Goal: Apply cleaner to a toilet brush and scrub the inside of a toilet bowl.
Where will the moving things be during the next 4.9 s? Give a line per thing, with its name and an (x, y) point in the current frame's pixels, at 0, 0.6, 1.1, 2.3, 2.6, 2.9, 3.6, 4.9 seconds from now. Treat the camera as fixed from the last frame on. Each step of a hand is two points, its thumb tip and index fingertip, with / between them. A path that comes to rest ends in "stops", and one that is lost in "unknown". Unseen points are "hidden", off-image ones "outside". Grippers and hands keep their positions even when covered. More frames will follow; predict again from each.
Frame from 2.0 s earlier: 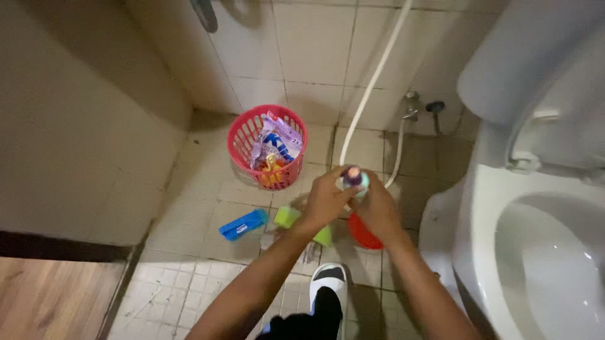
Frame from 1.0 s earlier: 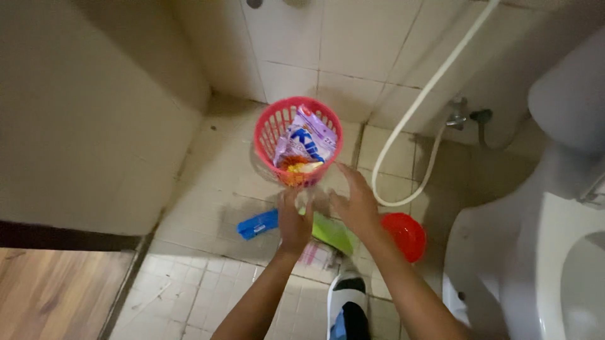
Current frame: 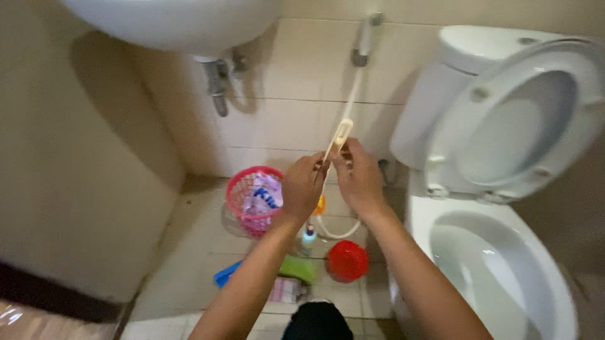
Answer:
toilet brush with cream handle and yellow-orange head: (327, 165) (498, 204) (522, 256) (512, 258) (501, 254) (502, 240) (471, 221) (454, 222)
left hand: (328, 163)/(324, 154) (495, 211)/(494, 182) (514, 258)/(513, 245) (486, 258)/(498, 246) (473, 252)/(481, 240) (457, 239)/(462, 228) (439, 231)/(442, 219) (435, 229)/(443, 218)
right hand: (333, 153)/(338, 146) (518, 183)/(512, 176) (524, 241)/(537, 237) (519, 261)/(523, 253) (511, 261)/(517, 252) (512, 245)/(515, 237) (479, 226)/(483, 219) (460, 218)/(471, 214)

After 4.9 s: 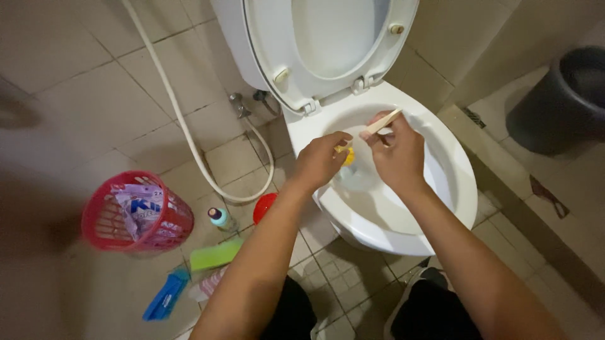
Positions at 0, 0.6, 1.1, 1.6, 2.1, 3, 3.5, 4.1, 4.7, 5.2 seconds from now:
toilet brush with cream handle and yellow-orange head: (360, 139) (369, 133) (363, 150) (410, 154) (476, 168) (438, 172) (368, 160) (367, 156) (369, 139) (365, 143)
left hand: (344, 154)/(349, 137) (344, 152)/(350, 135) (351, 155)/(354, 139) (393, 169)/(397, 156) (455, 182)/(457, 173) (417, 187)/(414, 178) (359, 170)/(357, 163) (350, 167)/(349, 151) (349, 158)/(349, 145) (350, 157)/(352, 141)
right hand: (364, 133)/(374, 121) (376, 122)/(389, 112) (363, 140)/(375, 133) (422, 131)/(430, 125) (483, 147)/(498, 140) (459, 155)/(465, 155) (382, 151)/(379, 148) (373, 139)/(371, 135) (389, 114)/(386, 115) (375, 134)/(371, 128)

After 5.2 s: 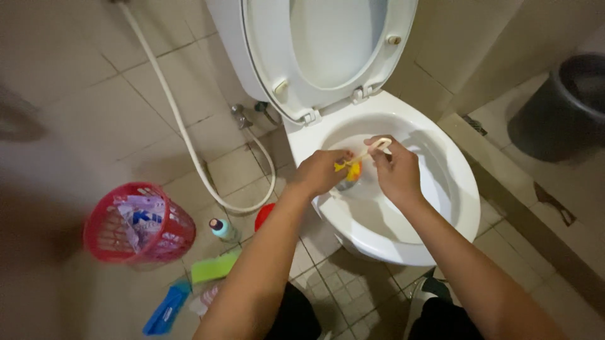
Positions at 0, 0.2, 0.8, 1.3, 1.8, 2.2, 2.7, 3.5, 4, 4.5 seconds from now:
toilet brush with cream handle and yellow-orange head: (361, 158) (364, 149) (383, 156) (425, 155) (414, 168) (400, 157) (365, 153) (370, 160) (395, 172) (453, 178)
left hand: (347, 172)/(349, 155) (347, 172)/(348, 159) (364, 178)/(367, 156) (389, 183)/(393, 164) (395, 182)/(399, 162) (373, 176)/(377, 155) (347, 168)/(350, 148) (364, 172)/(360, 164) (393, 180)/(383, 179) (445, 190)/(432, 185)
right hand: (371, 149)/(367, 143) (379, 145)/(371, 140) (400, 158)/(391, 150) (444, 156)/(436, 149) (445, 175)/(430, 160) (428, 155)/(415, 147) (381, 141)/(378, 138) (401, 125)/(392, 127) (418, 139)/(407, 145) (494, 152)/(477, 152)

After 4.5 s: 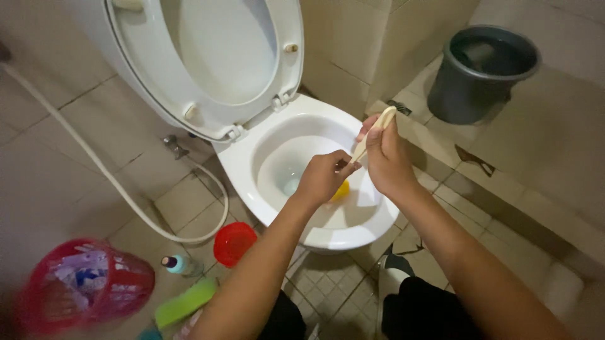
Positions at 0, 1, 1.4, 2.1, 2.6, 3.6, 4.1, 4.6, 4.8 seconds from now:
toilet brush with cream handle and yellow-orange head: (358, 154) (400, 161) (360, 166) (290, 168) (291, 168) (286, 153) (293, 151) (304, 143) (312, 152)
left hand: (359, 166)/(349, 165) (397, 175)/(384, 174) (363, 175)/(350, 179) (291, 175)/(288, 175) (281, 178)/(280, 170) (278, 172)/(279, 167) (288, 171)/(287, 163) (295, 173)/(293, 160) (300, 174)/(298, 161)
right hand: (375, 124)/(367, 127) (430, 122)/(413, 125) (393, 114)/(381, 125) (292, 137)/(293, 141) (292, 133)/(293, 139) (308, 121)/(312, 120) (311, 129)/(319, 128) (313, 131)/(311, 127) (325, 142)/(316, 138)

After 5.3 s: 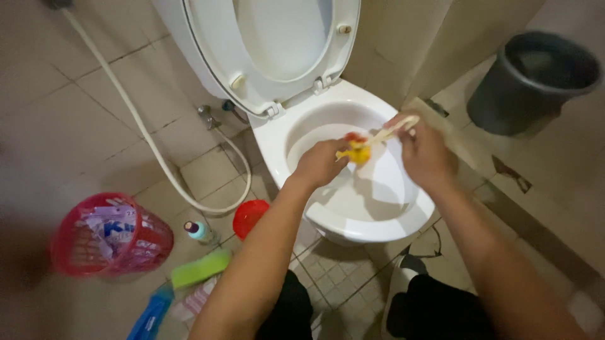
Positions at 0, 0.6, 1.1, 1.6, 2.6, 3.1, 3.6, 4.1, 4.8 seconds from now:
toilet brush with cream handle and yellow-orange head: (372, 141) (370, 144) (357, 144) (341, 154) (363, 150) (413, 150) (461, 163) (431, 164) (358, 150)
left hand: (347, 161)/(348, 148) (350, 159)/(351, 149) (342, 160)/(342, 151) (333, 159)/(334, 150) (366, 160)/(366, 147) (420, 158)/(419, 148) (476, 169)/(473, 155) (439, 166)/(439, 162) (363, 152)/(365, 147)
right hand: (399, 131)/(391, 125) (400, 118)/(398, 115) (374, 122)/(377, 111) (352, 135)/(359, 119) (359, 130)/(367, 137) (437, 136)/(438, 135) (523, 127)/(508, 131) (483, 114)/(470, 121) (377, 112)/(383, 114)

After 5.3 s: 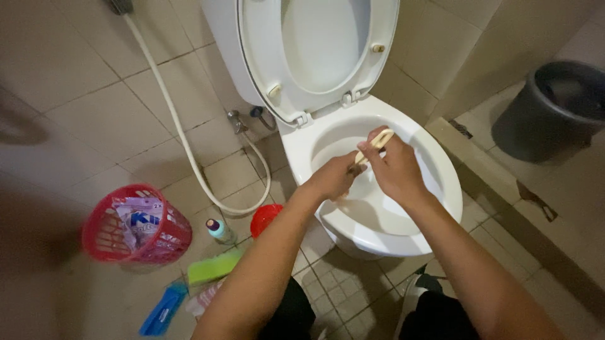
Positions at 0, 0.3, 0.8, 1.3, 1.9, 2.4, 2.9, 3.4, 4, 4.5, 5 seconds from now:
toilet brush with cream handle and yellow-orange head: (356, 163) (352, 169) (359, 165) (371, 161) (373, 160) (382, 164) (425, 164) (456, 168) (455, 172) (454, 170) (418, 168)
left hand: (360, 171)/(366, 160) (347, 184)/(352, 175) (358, 175)/(356, 166) (352, 171)/(353, 158) (357, 172)/(361, 155) (374, 168)/(374, 168) (416, 169)/(414, 166) (445, 176)/(443, 172) (443, 178)/(444, 172) (446, 180)/(442, 177) (414, 178)/(409, 173)
right hand: (362, 144)/(370, 143) (349, 156)/(357, 155) (362, 139)/(359, 139) (386, 123)/(377, 135) (379, 126)/(374, 138) (394, 138)/(388, 147) (452, 148)/(437, 149) (487, 149)/(466, 154) (485, 141)/(466, 155) (495, 128)/(467, 144) (455, 117)/(430, 140)

